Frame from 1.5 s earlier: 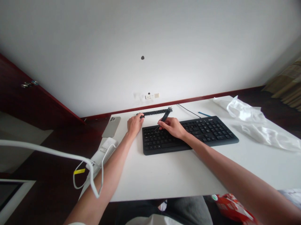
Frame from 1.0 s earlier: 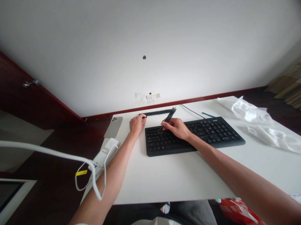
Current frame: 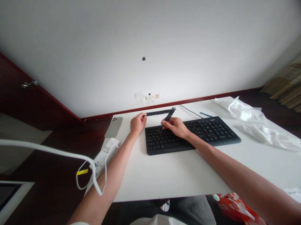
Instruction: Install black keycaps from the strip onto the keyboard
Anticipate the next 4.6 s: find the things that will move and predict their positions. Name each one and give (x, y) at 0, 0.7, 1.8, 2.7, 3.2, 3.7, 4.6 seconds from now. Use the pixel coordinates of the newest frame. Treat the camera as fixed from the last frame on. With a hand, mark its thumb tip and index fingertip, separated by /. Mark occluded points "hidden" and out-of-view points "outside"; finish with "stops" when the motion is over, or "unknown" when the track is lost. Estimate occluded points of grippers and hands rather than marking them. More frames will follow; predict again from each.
black keycap puller tool: (169, 116) (172, 115) (169, 117) (166, 119) (161, 123) (162, 121) (170, 120)
left hand: (146, 117)/(147, 115) (157, 131)/(159, 133) (158, 132)/(161, 134) (158, 133)/(159, 134) (161, 133)/(158, 136) (161, 134)/(158, 136) (162, 135)/(161, 133)
right hand: (162, 122)/(163, 126) (164, 120)/(164, 123) (162, 124)/(164, 129) (160, 128)/(161, 130) (157, 132)/(159, 132) (158, 130)/(160, 131) (164, 128)/(163, 128)

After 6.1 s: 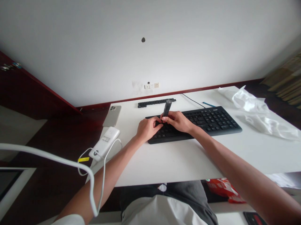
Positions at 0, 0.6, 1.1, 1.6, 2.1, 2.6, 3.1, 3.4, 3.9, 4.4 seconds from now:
black keycap puller tool: (166, 110) (175, 110) (179, 104) stops
black keycap: hidden (158, 123) (158, 123) (148, 113) (144, 113) (146, 111) (149, 107) (148, 106) stops
left hand: (162, 124)/(160, 124) (163, 125)/(162, 124) (163, 126)/(161, 122) (149, 114)/(148, 114) (144, 115)/(144, 111) (146, 113)/(147, 112) (149, 108)/(150, 107) (149, 107)/(149, 106) (148, 107)/(148, 104) (147, 107)/(148, 104)
right hand: (162, 118)/(162, 121) (168, 119)/(164, 119) (170, 111)/(167, 111) (171, 108)/(168, 110) stops

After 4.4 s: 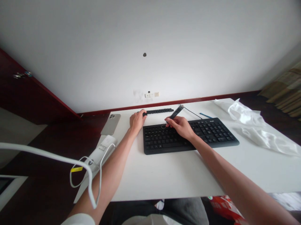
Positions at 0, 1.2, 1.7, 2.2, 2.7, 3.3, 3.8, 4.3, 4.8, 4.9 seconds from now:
black keycap puller tool: (175, 113) (172, 116) (171, 116) (168, 118) (166, 119) (165, 122) (162, 124) (162, 124) stops
left hand: (146, 116)/(146, 113) (164, 137)/(163, 132) (164, 139)/(163, 132) (171, 149)/(164, 133) (168, 147)/(164, 137) (161, 134)/(160, 134) stops
right hand: (167, 119)/(166, 121) (165, 122)/(167, 128) (164, 123)/(166, 129) (162, 126)/(163, 129) (162, 128)/(162, 131) (162, 130)/(162, 132) (159, 132)/(163, 133) (165, 133)/(165, 132) stops

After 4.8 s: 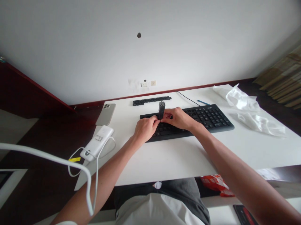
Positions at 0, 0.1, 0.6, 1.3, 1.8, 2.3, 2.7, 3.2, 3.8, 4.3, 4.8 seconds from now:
black keycap puller tool: (161, 111) (162, 111) (164, 111) (166, 111) (170, 109) (174, 107) (179, 102) stops
black keycap: hidden hidden hidden hidden hidden (158, 120) (158, 121) (148, 115) (142, 110) (147, 105) (147, 105)
left hand: (159, 121)/(157, 122) (158, 121)/(157, 122) (159, 122)/(157, 123) (158, 121)/(157, 121) (161, 122)/(160, 120) (161, 123)/(160, 118) (161, 123)/(160, 121) (150, 116)/(150, 114) (142, 112)/(142, 110) (148, 107)/(147, 105) (147, 107)/(147, 103)
right hand: (163, 120)/(163, 119) (163, 121)/(162, 119) (164, 121)/(159, 117) (158, 117)/(162, 120) (163, 115)/(163, 119) (166, 112)/(164, 116) (170, 104)/(168, 108) stops

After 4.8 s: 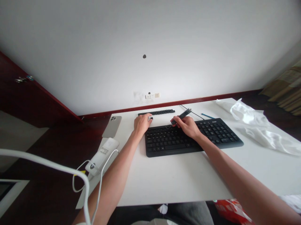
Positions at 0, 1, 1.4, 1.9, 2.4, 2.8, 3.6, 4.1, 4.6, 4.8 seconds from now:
left hand: (151, 119)/(152, 116) (150, 117)/(150, 116) (149, 117)/(149, 113) (150, 117)/(149, 112) (168, 135)/(167, 130) (178, 157)/(173, 132) (176, 159)/(172, 135) (176, 158)/(172, 134) (175, 158)/(170, 134) (175, 157)/(169, 135)

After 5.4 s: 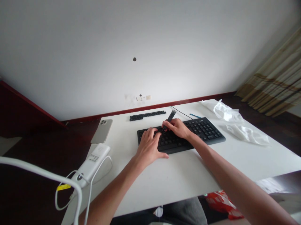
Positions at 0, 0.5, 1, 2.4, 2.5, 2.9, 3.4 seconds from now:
black keycap puller tool: (170, 118) (166, 120) (164, 122) (169, 120) (169, 121) (172, 120) (172, 115)
left hand: (168, 158)/(163, 136) (168, 156)/(162, 137) (168, 156)/(162, 137) (167, 155)/(163, 136) (167, 155)/(163, 135) (167, 155)/(162, 135) (160, 140)/(159, 132)
right hand: (162, 121)/(163, 129) (161, 126)/(160, 133) (159, 128)/(159, 134) (165, 126)/(161, 132) (166, 126)/(162, 132) (166, 126)/(162, 129) (165, 119)/(164, 124)

